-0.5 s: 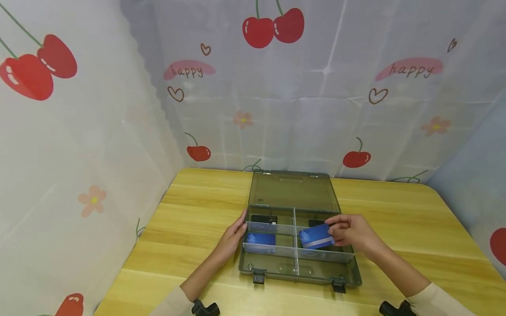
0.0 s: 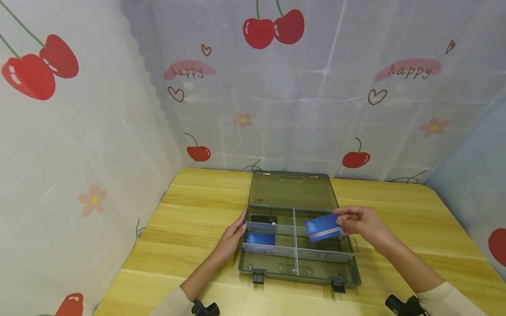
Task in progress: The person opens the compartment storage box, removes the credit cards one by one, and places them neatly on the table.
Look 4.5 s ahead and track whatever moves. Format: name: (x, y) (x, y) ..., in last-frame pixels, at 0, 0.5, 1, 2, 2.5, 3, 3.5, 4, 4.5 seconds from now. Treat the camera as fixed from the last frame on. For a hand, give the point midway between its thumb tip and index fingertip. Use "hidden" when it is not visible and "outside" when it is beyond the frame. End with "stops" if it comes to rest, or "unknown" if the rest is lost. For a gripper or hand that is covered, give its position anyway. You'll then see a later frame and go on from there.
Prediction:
blue credit card: (324, 227) (332, 214) (343, 204) (370, 202) (367, 206) stops
right hand: (338, 217) (347, 204) (356, 196) (384, 198) (381, 202) (380, 206) (377, 206) (380, 208) (383, 209)

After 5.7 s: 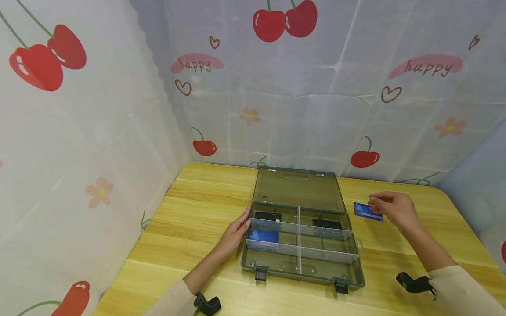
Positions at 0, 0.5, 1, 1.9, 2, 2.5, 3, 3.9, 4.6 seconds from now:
black credit card: (327, 225) (327, 225) (327, 225) (327, 225) (327, 225) (325, 224) (321, 224) (315, 223) (314, 224)
right hand: (373, 197) (347, 205) (337, 218) (341, 219) (339, 220) (335, 223) unknown

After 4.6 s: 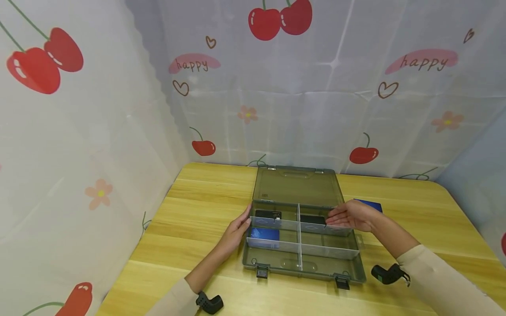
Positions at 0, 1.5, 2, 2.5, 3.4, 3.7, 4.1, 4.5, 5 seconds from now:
black credit card: (315, 221) (314, 218) (315, 218) (315, 217) (321, 214) (325, 213) (328, 212) (335, 210) (346, 206)
right hand: (334, 212) (327, 214) (327, 215) (327, 216) (336, 208) (340, 205) (344, 205) (351, 205) (362, 202)

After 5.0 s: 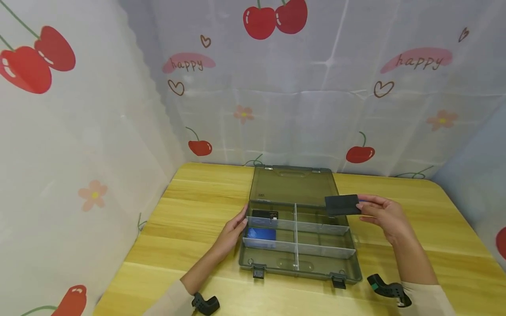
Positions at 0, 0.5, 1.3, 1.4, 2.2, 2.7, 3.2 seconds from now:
black credit card: (342, 205) (352, 201) (367, 198) (369, 197) (385, 199) (390, 204) (394, 208)
right hand: (358, 201) (369, 199) (385, 197) (387, 198) (402, 200) (406, 205) (410, 210)

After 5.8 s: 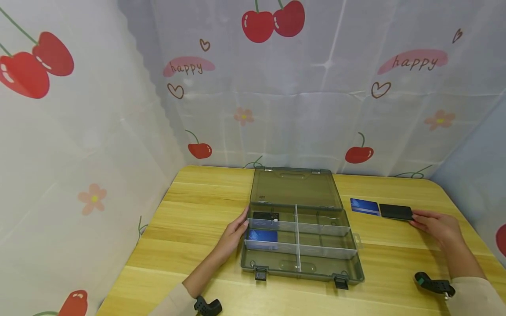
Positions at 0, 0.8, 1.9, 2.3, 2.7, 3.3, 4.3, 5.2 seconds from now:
right hand: (414, 214) (413, 215) (412, 212) (412, 212) (410, 211) (412, 210) (390, 197) (344, 201)

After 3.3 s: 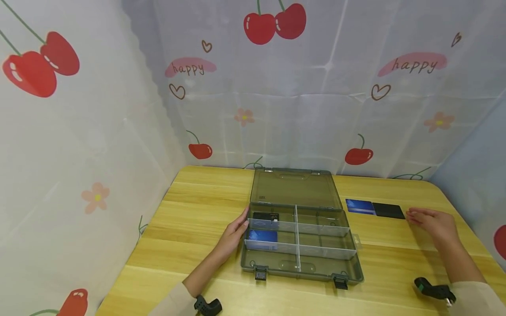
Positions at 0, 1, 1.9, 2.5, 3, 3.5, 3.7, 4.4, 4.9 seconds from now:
right hand: (411, 211) (389, 198) (344, 202) (309, 218) (296, 224) (291, 223) (288, 222) (281, 223) (279, 224)

